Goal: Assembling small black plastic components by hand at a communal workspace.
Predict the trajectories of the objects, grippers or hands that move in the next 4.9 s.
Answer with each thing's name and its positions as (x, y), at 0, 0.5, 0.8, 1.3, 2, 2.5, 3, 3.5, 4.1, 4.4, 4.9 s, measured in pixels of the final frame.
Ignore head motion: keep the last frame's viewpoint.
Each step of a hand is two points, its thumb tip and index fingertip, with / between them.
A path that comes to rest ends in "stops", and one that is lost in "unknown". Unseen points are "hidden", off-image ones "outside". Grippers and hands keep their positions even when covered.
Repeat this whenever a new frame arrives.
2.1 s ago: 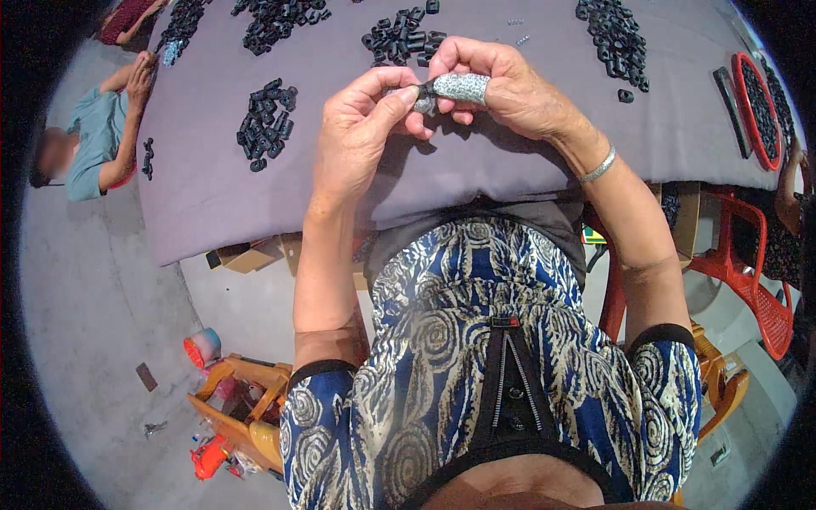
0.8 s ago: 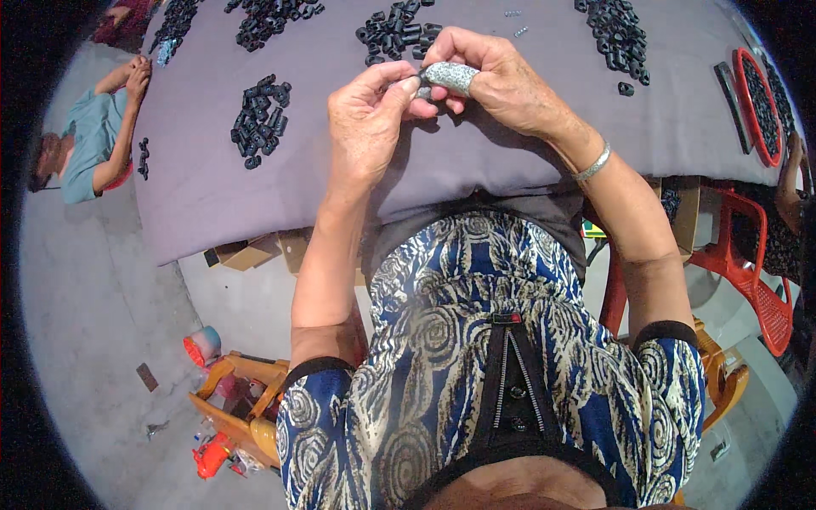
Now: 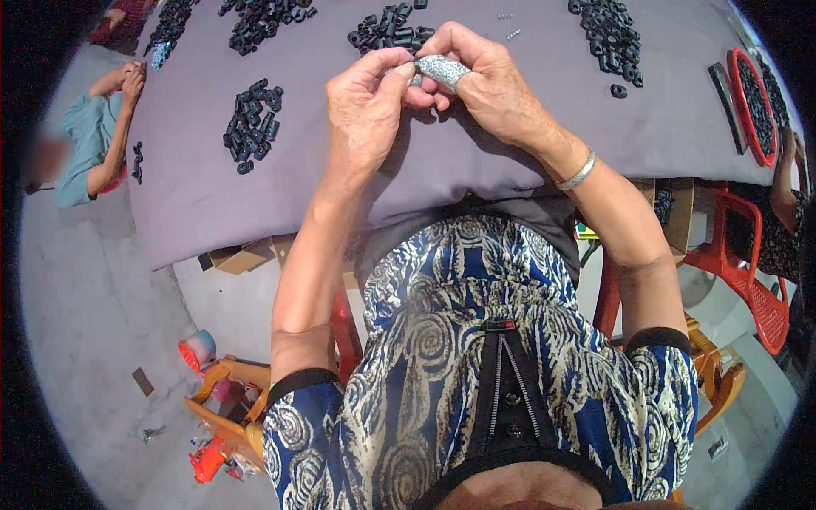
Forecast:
black plastic cord lock: (416, 64) (416, 66) (417, 62) (420, 61) (423, 48) (428, 44) (441, 46) (435, 54) (438, 65) (447, 70) hidden
left hand: (414, 65)/(419, 52) (397, 69)/(405, 62) (400, 60)/(404, 55) (402, 61)/(413, 52) (409, 52)/(416, 44) (414, 49)/(418, 39) (424, 48)/(432, 44) (417, 49)/(426, 45) (438, 70)/(430, 51) (438, 80)/(435, 57) (436, 74)/(430, 60)
right hand: (428, 63)/(424, 65) (432, 63)/(424, 66) (434, 59)/(425, 61) (436, 56)/(428, 60) (443, 52)/(428, 42) (441, 43)/(431, 38) (453, 60)/(449, 43) (451, 58)/(444, 45) (443, 80)/(441, 60) (446, 91)/(450, 68) (444, 102)/(436, 67)

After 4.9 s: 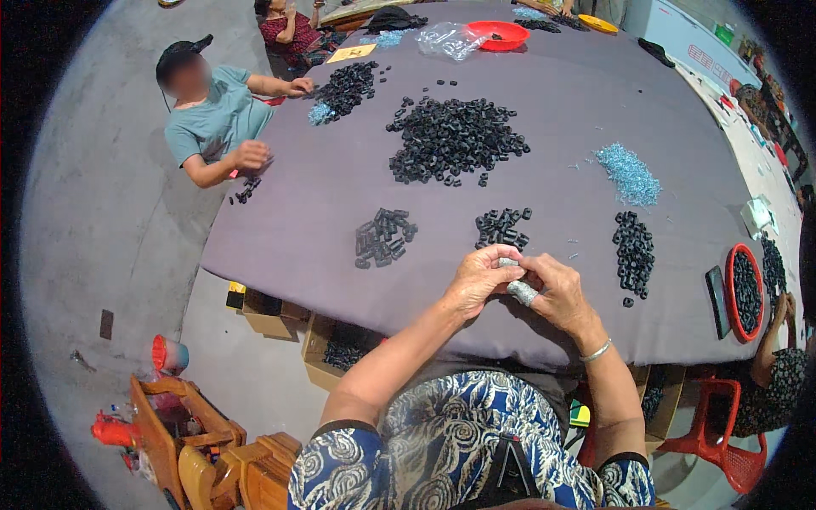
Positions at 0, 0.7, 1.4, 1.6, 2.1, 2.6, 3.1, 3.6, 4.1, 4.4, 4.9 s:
black plastic cord lock: hidden hidden hidden hidden hidden hidden hidden (527, 256) (483, 251) (459, 248) (424, 244)
left hand: (520, 269)/(519, 257) (520, 271)/(518, 261) (541, 292)/(545, 270) (537, 286)/(539, 271) (529, 282)/(534, 271) (526, 281)/(531, 270) (535, 279)/(534, 267) (523, 264)/(527, 251) (427, 245)/(426, 232) (437, 247)/(435, 234) (463, 261)/(460, 254)
right hand: (518, 289)/(523, 265) (521, 288)/(529, 273) (531, 292)/(507, 311) (520, 291)/(506, 311) (522, 295)/(504, 305) (512, 291)/(503, 306) (537, 271)/(521, 288) (541, 255)/(518, 282) (494, 292)/(506, 293) (503, 279)/(512, 287) (508, 281)/(514, 301)

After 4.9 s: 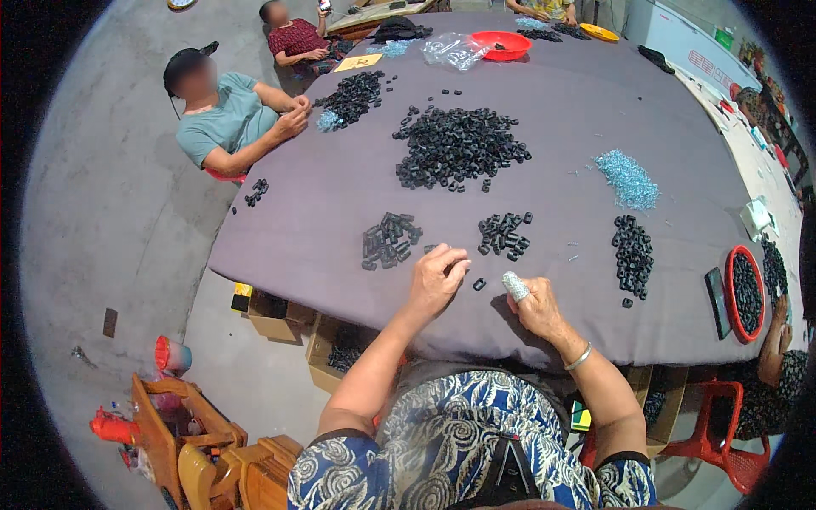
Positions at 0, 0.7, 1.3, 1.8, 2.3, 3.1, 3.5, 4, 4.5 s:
left hand: (465, 265)/(462, 258) (465, 263)/(462, 257) (465, 262)/(462, 257) (465, 263)/(460, 257) (465, 263)/(463, 258) (466, 261)/(463, 256) (466, 264)/(463, 259) (465, 261)/(463, 254) (485, 250)/(477, 231)
right hand: (509, 284)/(514, 303) (510, 284)/(516, 295) (506, 279)/(514, 303) (500, 283)/(512, 310) (495, 289)/(504, 298) (496, 286)/(513, 301) (498, 289)/(515, 303) (493, 307)/(513, 306) (535, 275)/(543, 277)

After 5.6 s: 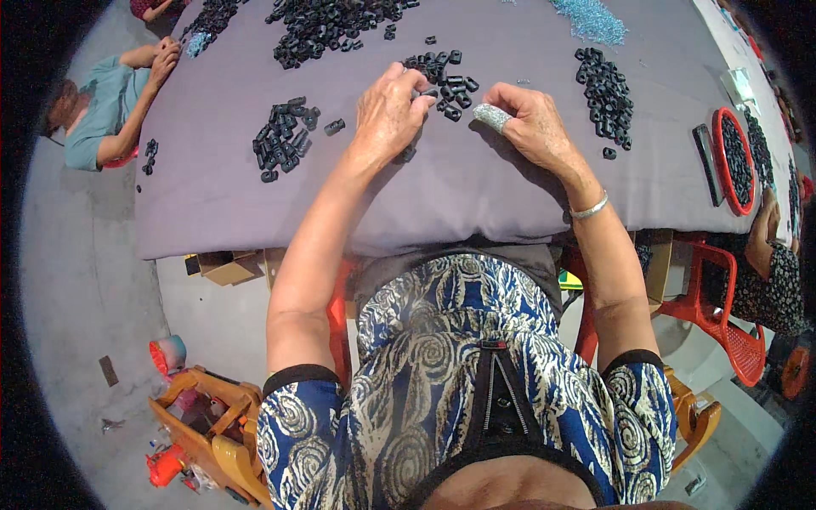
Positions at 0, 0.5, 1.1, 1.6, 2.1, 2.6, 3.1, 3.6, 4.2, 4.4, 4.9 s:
black plastic cord lock housing: hidden hidden hidden hidden hidden hidden hidden (555, 51) (544, 51) (546, 56) (533, 64)
left hand: (428, 99)/(418, 87) (460, 99)/(452, 93) (463, 129)/(461, 103) (408, 145)/(405, 124) (478, 9)/outside (491, 9)/outside (486, 56)/(484, 40) (487, 59)/(486, 44) (522, 104)/(518, 92) (515, 100)/(515, 89) (502, 64)/(503, 65)
right hand: (488, 114)/(492, 110) (474, 102)/(470, 100) (474, 103)/(472, 102) (481, 104)/(476, 103) (470, 149)/(462, 142) (457, 168)/(444, 153) (485, 99)/(479, 94) (568, 59)/(561, 50) (558, 61)/(548, 50) (562, 64)/(551, 53) (552, 65)/(538, 58)

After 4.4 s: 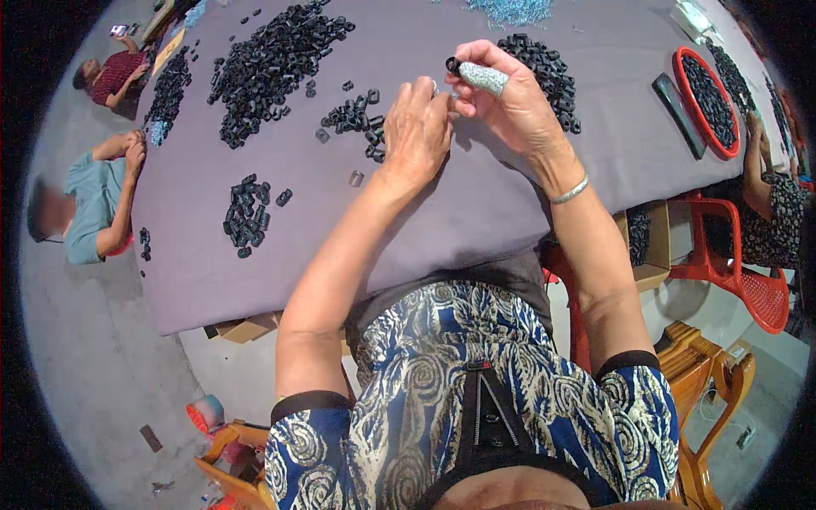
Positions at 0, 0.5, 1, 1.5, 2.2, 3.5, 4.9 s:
black plastic cord lock housing: (454, 65) (442, 79) (431, 91) (433, 93) (433, 90) (432, 96) (428, 101)
left hand: (449, 115)/(446, 104) (413, 89)/(416, 90) (415, 93)/(414, 90) (420, 90)/(417, 88) (425, 83)/(420, 78) (356, 161)/(355, 152) (374, 138)/(372, 127)
right hand: (473, 67)/(459, 60) (461, 73)/(446, 70) (442, 92)/(436, 88) (440, 93)/(434, 91) (447, 90)/(434, 85) (456, 91)/(433, 90) (449, 97)/(429, 94)

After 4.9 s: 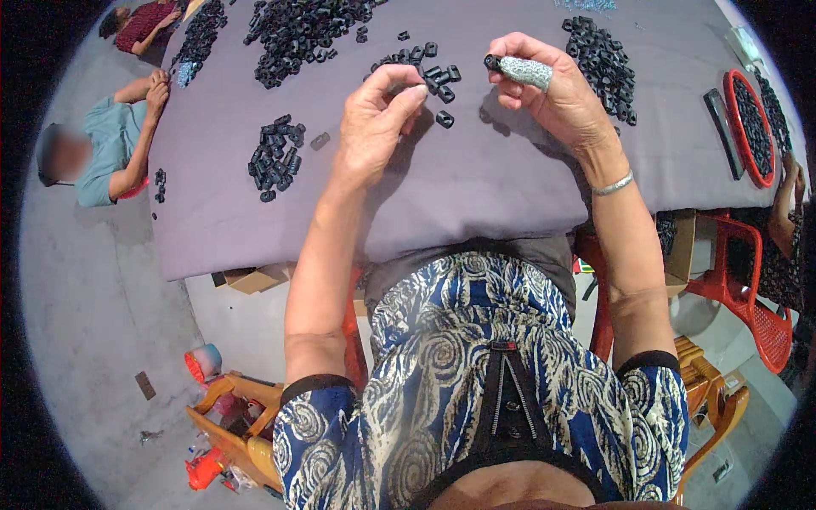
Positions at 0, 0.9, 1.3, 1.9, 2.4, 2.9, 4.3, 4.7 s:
black plastic cord lock housing: (492, 62) (477, 90) (473, 98) (474, 98) (474, 98) (470, 100) (460, 98) (461, 98)
black plastic plunger: (425, 89) (449, 100) (451, 106) (453, 105) (455, 102) stops
left hand: (424, 93)/(423, 82) (441, 100)/(445, 87) (439, 106)/(449, 94) (439, 106)/(451, 84) (440, 101)/(453, 92) (445, 100)/(453, 89) (440, 92)/(448, 88) (439, 94)/(447, 90)
right hand: (516, 62)/(494, 56) (495, 83)/(477, 84) (489, 93)/(472, 92) unknown

